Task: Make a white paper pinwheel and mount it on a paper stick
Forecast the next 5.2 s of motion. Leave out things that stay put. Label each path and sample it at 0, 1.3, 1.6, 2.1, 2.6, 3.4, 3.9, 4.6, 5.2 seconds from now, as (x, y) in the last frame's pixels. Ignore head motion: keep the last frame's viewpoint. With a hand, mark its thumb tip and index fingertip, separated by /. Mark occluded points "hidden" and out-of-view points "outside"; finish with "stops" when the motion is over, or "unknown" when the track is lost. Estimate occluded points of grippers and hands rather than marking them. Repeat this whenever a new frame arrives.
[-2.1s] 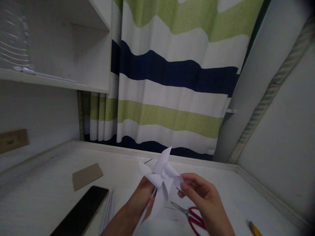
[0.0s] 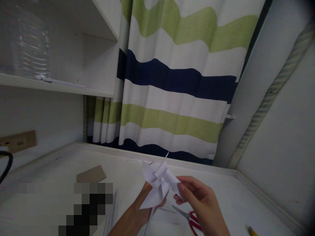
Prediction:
white paper pinwheel on a stick: (161, 180) (166, 193) (166, 192) (165, 190) (165, 188) (161, 182) (172, 171) (180, 158) (184, 163)
left hand: (162, 182)/(161, 189) (175, 184)/(180, 184) (171, 181)/(179, 181) (163, 181)/(170, 191) (172, 187)/(171, 197) (168, 177)/(178, 189) (169, 176)/(180, 190) (171, 180)/(176, 185) (172, 182)/(174, 186)
right hand: (178, 185)/(175, 181) (171, 173)/(172, 175) (174, 172)/(175, 176) (180, 178)/(182, 182) (180, 179)/(179, 186) (178, 187)/(177, 177) (188, 165)/(186, 166) (190, 159)/(188, 156) (185, 165)/(185, 162)

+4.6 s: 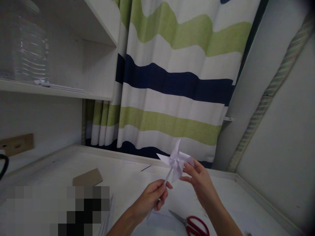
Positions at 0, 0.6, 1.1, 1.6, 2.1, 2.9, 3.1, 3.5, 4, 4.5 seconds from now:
white paper pinwheel on a stick: (175, 161) (179, 167) (190, 171) (199, 179) (201, 183) (195, 188) (184, 195) (175, 196) (170, 197) (155, 185)
left hand: (166, 184)/(171, 189) (166, 186)/(170, 190) (163, 185)/(168, 187) (166, 191)/(170, 197) (165, 192)/(171, 197) (167, 194)/(170, 192) (168, 195)/(171, 194) (170, 196)/(172, 199) (168, 194)/(169, 197) (157, 187)/(156, 187)
right hand: (185, 163)/(183, 159) (180, 168)/(180, 166) (194, 178)/(199, 159) (202, 188)/(202, 184) (202, 194)/(199, 179) (199, 194)/(188, 187) (187, 201)/(179, 194) (178, 200)/(178, 205) (174, 196)/(174, 206) (186, 185)/(183, 179)

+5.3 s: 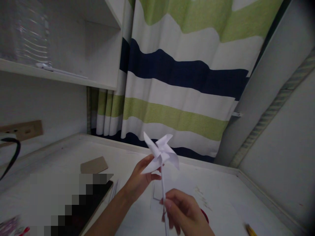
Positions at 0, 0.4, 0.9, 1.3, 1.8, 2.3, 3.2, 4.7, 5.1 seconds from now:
white paper pinwheel on a stick: (161, 154) (189, 140) (196, 149) (200, 156) (198, 152) (199, 158) (206, 167) stops
left hand: (158, 163)/(161, 163) (178, 190)/(181, 196) (174, 191)/(173, 200) (170, 191)/(171, 199) (172, 189)/(172, 197) (172, 189)/(174, 197) (170, 184)/(170, 194) (172, 189)/(172, 200) (172, 188)/(172, 198)
right hand: (165, 198)/(164, 207) (183, 170)/(180, 173) (219, 162)/(216, 152) (219, 162)/(218, 158) (212, 164)/(211, 161) (223, 167)/(213, 160) (218, 166)/(217, 165) (218, 169)/(212, 160) (218, 167)/(212, 159)

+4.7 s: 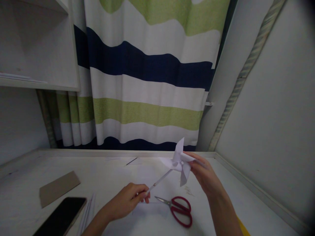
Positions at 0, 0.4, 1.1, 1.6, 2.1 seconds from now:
white paper pinwheel on a stick: (179, 163) (179, 160) (178, 155) (177, 155) (176, 160)
left hand: (149, 192)/(150, 203) (148, 191)/(150, 201) (152, 189)/(154, 202) (150, 189)/(152, 200) (145, 188)/(145, 199)
right hand: (188, 161)/(183, 153) (188, 159)/(183, 152) (186, 153)/(183, 147) (200, 151)/(183, 147) (190, 155)/(184, 153)

